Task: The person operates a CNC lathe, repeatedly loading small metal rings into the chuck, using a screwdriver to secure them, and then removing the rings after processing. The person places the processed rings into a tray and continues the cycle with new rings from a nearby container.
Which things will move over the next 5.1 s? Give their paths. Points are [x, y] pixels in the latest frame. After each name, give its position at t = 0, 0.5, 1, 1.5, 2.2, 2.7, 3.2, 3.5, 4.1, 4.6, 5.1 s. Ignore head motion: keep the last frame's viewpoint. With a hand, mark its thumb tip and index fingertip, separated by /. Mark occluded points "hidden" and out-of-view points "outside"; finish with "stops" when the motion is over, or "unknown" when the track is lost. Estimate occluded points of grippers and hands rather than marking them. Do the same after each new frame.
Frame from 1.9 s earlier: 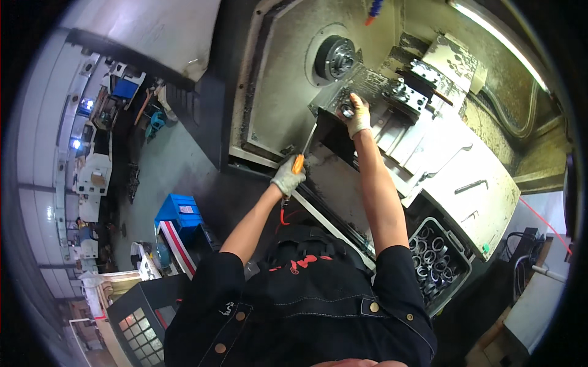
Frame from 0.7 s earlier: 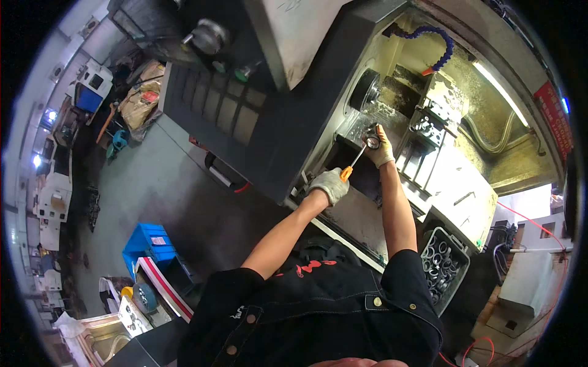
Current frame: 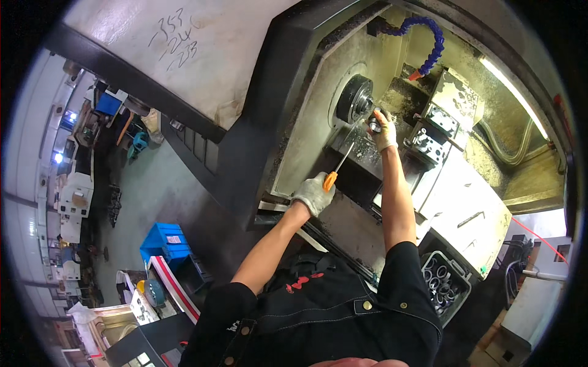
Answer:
orange-handled screwdriver: [333, 176] [322, 199] [314, 217] [317, 222] [316, 229] [315, 232] [321, 231] [323, 205] [340, 157] [346, 156] [337, 169]
small metal ring: [375, 127] hidden hidden hidden hidden hidden hidden hidden [377, 134] [376, 140] hidden
left hand: [332, 185]/[325, 181] [322, 207]/[316, 201] [316, 224]/[310, 219] [317, 230]/[313, 224] [317, 236]/[313, 230] [316, 239]/[312, 233] [322, 238]/[318, 230] [326, 212]/[321, 206] [339, 166]/[334, 163] [344, 164]/[341, 161] [338, 178]/[333, 175]
right hand: [377, 110]/[376, 107] [371, 107]/[377, 102] [367, 109]/[376, 100] [367, 111]/[375, 101] [373, 104]/[372, 108] [368, 108]/[373, 105] [367, 108]/[372, 106] [370, 120]/[378, 111] [384, 117]/[375, 116] [380, 121]/[375, 121] [376, 111]/[381, 107]

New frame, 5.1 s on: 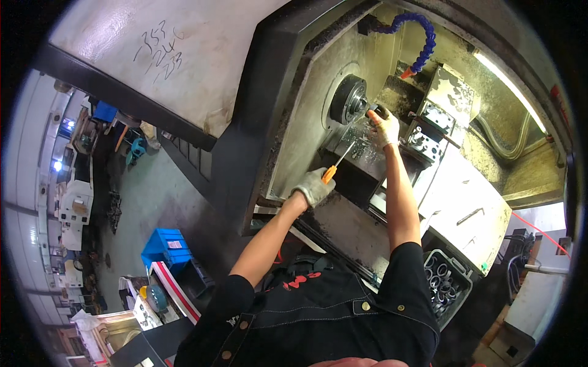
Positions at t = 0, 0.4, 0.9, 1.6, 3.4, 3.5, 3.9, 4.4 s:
orange-handled screwdriver: [332, 171] [317, 206] [293, 238] [181, 181] [204, 211] [207, 221] [224, 270] [222, 289]
dark sliding lathe door with grid window: [216, 176] [216, 176] [216, 176] [216, 176] [197, 168] [194, 169] [244, 185] [291, 205]
small metal ring: [374, 110] [371, 107] [369, 108] [362, 106] hidden hidden hidden hidden
small metal ring: hidden hidden hidden hidden [282, 224] [282, 226] [322, 260] [245, 263]
left hand: [333, 181]/[328, 177] [321, 215]/[316, 207] [300, 242]/[299, 235] [184, 189]/[175, 167] [215, 218]/[207, 201] [219, 229]/[211, 212] [234, 275]/[230, 269] [223, 298]/[222, 288]
right hand: [370, 111]/[375, 106] [363, 111]/[368, 102] [362, 112]/[372, 103] [362, 110]/[369, 97] [272, 232]/[280, 217] [272, 233]/[281, 217] [312, 258]/[318, 253] [243, 255]/[241, 252]

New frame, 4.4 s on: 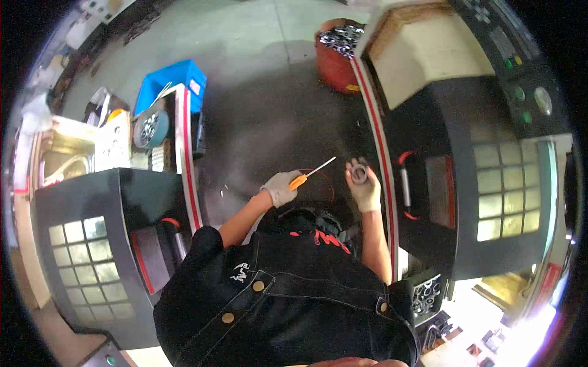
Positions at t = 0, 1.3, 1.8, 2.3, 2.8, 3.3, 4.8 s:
orange-handled screwdriver: [302, 179] [213, 167] [203, 181] [209, 236] [214, 266] [196, 266] [109, 250]
gray sliding lathe door with grid window: [101, 261] [101, 261] [101, 261] [78, 293] [109, 331] [134, 356] [140, 344]
small metal ring: [358, 173] [192, 125] [163, 142] [156, 185] [154, 231] [157, 273] [157, 234]
left hand: [296, 189]/[300, 177] [221, 171]/[215, 169] [211, 181]/[203, 182] [216, 235]/[205, 236] [220, 263]/[207, 264] [199, 261]/[191, 262] [112, 250]/[116, 251]
right hand: [371, 167]/[362, 160] [183, 120]/[188, 122] [155, 136]/[161, 142] [131, 164]/[128, 173] [138, 198]/[139, 207] [148, 266]/[157, 271] [154, 233]/[160, 238]

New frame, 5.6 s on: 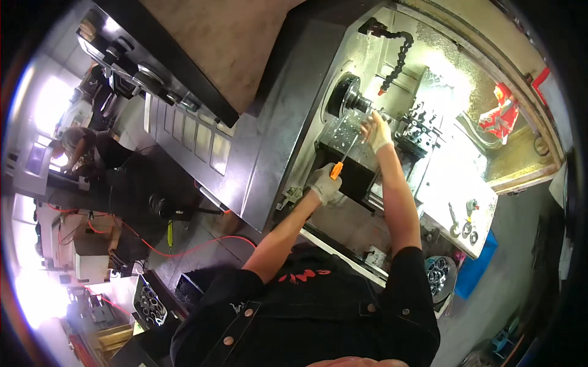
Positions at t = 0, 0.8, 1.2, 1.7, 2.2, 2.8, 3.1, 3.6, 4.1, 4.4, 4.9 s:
orange-handled screwdriver: [339, 166] [344, 150] [341, 153] [330, 176] [329, 176] [336, 168] [333, 176] [310, 207] [309, 212] [310, 216] [314, 219]
small metal ring: [371, 117] [374, 112] [374, 110] [369, 109] [370, 107] [368, 106] [365, 110] [359, 104] stops
small metal ring: [364, 105] [375, 121] [367, 121] [367, 123] [367, 117] [361, 117] [359, 116] [355, 116] [357, 116] [356, 112] [330, 137]
left hand: [337, 176]/[335, 169] [340, 159]/[339, 152] [336, 163]/[335, 159] [332, 184]/[329, 177] [330, 185]/[326, 178] [336, 177]/[332, 170] [334, 186]/[330, 179] [312, 216]/[309, 205] [312, 221]/[309, 211] [312, 224]/[308, 215] [315, 227]/[313, 218]
right hand: [373, 112]/[372, 114] [376, 110]/[373, 111] [370, 110]/[371, 109] [371, 108]/[371, 108] [362, 109]/[368, 102] [358, 114]/[368, 97] [351, 116]/[360, 108] [347, 112]/[351, 111] [351, 115]/[355, 114] [348, 109]/[352, 108] [324, 138]/[325, 134]

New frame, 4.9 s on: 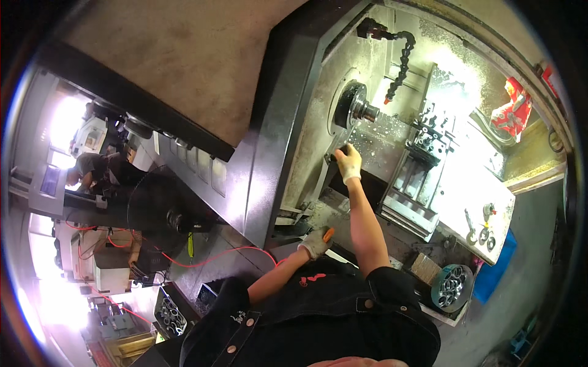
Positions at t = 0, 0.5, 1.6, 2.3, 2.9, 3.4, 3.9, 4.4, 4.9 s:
orange-handled screwdriver: [330, 232] [319, 246] [207, 171] [223, 174] [242, 245] [284, 293] [333, 311] [368, 343] [370, 345]
gray sliding lathe door with grid window: [225, 183] [225, 183] [225, 183] [225, 183] [219, 169] [286, 183] [398, 197] stops
small metal ring: [342, 151] hidden hidden hidden [302, 240] [349, 281] [390, 312] [404, 324] [385, 363]
left hand: [331, 241]/[329, 231] [321, 255]/[321, 243] [206, 171]/[205, 162] [223, 183]/[222, 165] [249, 249]/[237, 223] [289, 300]/[292, 292] [334, 317]/[339, 310] [362, 345]/[376, 341] [361, 349]/[372, 346]
right hand: [337, 150]/[339, 146] [376, 116]/[381, 108] [379, 112]/[378, 112] [343, 171]/[346, 166] [291, 245]/[297, 235] [333, 277]/[347, 265] [402, 306]/[400, 305] [418, 323]/[416, 316] outside/[392, 360]

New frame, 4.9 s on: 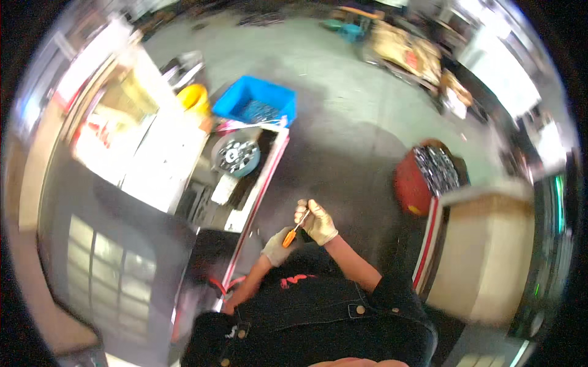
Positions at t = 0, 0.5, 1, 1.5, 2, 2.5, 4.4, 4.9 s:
orange-handled screwdriver: [292, 235] [308, 274] [342, 323] [355, 362] outside [379, 345] [365, 355] outside
dark sliding lathe door with grid window: [478, 353] [478, 353] [478, 353] [478, 353] [478, 353] [478, 353] [481, 310] [482, 315]
small metal ring: [304, 212] [342, 291] hidden hidden hidden hidden hidden hidden
left hand: [298, 244]/[294, 232] [308, 286]/[310, 273] [337, 331]/[343, 323] [348, 366]/[355, 361] outside [371, 351]/[378, 344] [355, 359]/[366, 357] outside
right hand: [314, 202]/[301, 204] [332, 295]/[338, 286] outside unknown

